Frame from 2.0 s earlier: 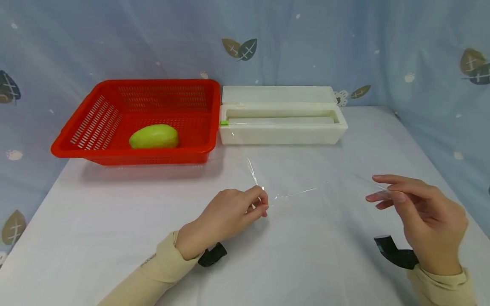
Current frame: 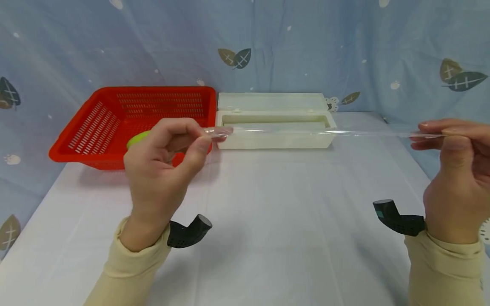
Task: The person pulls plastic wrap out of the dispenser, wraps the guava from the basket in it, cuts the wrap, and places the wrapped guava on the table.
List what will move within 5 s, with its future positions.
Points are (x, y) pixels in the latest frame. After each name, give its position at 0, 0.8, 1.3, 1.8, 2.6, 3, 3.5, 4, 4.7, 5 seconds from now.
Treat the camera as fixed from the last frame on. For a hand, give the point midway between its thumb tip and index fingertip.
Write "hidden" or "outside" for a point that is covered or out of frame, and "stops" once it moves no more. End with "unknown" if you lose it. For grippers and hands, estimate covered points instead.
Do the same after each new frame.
clear plastic wrap sheet: (302, 131) (295, 166) (288, 188) (286, 193) (280, 193) (279, 194) (277, 196) stops
left hand: (201, 137) (210, 200) (219, 242) (226, 251) (229, 248) (231, 246) (234, 248) (233, 250) (229, 252) (229, 249)

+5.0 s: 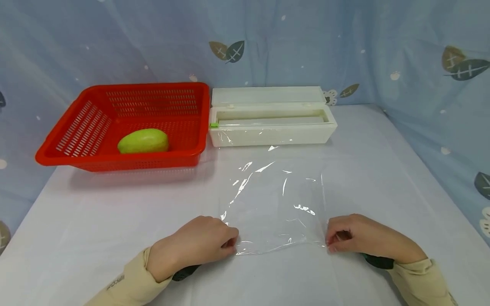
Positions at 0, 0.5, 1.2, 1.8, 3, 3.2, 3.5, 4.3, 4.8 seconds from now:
green guava: (143, 142) (143, 142) (143, 142) (147, 141) (159, 142) (159, 142) (158, 142) (157, 130) (164, 122)
left hand: (226, 252) (218, 223) (189, 141) (148, 131) (157, 140) (157, 141) (156, 139) (153, 125) (159, 117)

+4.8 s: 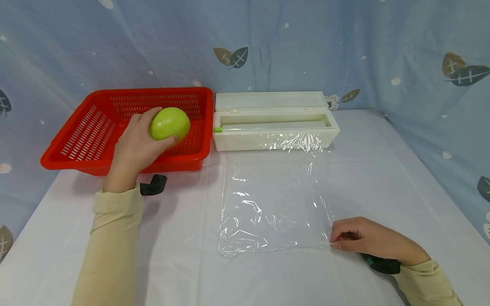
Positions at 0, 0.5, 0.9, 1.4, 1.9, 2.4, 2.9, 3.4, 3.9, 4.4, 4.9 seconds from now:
green guava: (169, 126) (189, 121) (227, 136) (273, 172) (286, 188) (287, 185) stops
left hand: (164, 121) (187, 117) (226, 136) (273, 172) (285, 190) stops
right hand: (337, 249) (338, 250) (337, 250) (337, 253) (335, 255) (337, 250) (336, 216) (308, 172) (294, 158) (290, 159) (293, 156)

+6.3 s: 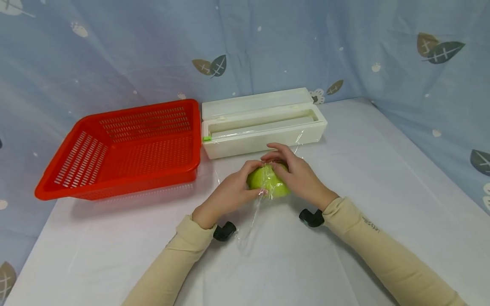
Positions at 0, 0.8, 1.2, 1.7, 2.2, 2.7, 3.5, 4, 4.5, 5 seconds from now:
clear plastic wrap sheet: (265, 187) (267, 190) (266, 187) (264, 179) (262, 174) (268, 171) (271, 172) (270, 172) (266, 171) (265, 172)
left hand: (264, 179) (257, 200) (266, 227) (244, 207) (229, 177) (246, 155) (269, 156) (253, 150) (254, 165) (257, 164)
right hand: (267, 155) (267, 186) (268, 179) (270, 174) (271, 175) (270, 177) (269, 181) (267, 185) (266, 184) (264, 183)

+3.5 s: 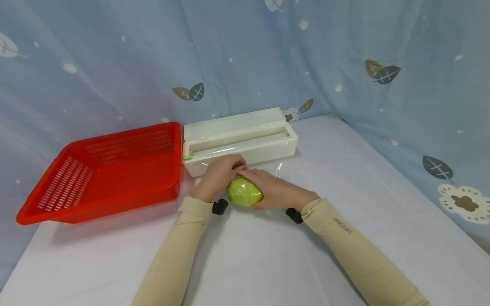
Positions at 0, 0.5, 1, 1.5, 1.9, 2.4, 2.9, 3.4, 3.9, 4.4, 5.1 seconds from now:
left hand: (245, 169) (228, 164) (231, 178) (235, 177) (227, 179) (223, 183) (224, 182) (225, 156) (244, 182) (246, 187) (246, 187)
right hand: (244, 192) (243, 196) (241, 195) (240, 194) (240, 193) (240, 192) (240, 190) (242, 186) stops

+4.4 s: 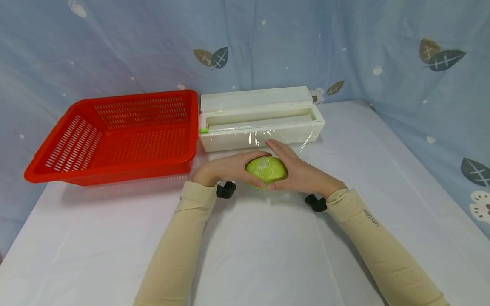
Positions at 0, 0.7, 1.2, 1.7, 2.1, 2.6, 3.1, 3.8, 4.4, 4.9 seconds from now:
left hand: (269, 173) (268, 173) (270, 175) (269, 174) (269, 173) (268, 173) (266, 170) (264, 171) (266, 166) (258, 157)
right hand: (265, 165) (265, 169) (265, 171) (268, 162) (270, 157) (279, 158) (282, 156) (271, 154) (264, 167) (264, 162)

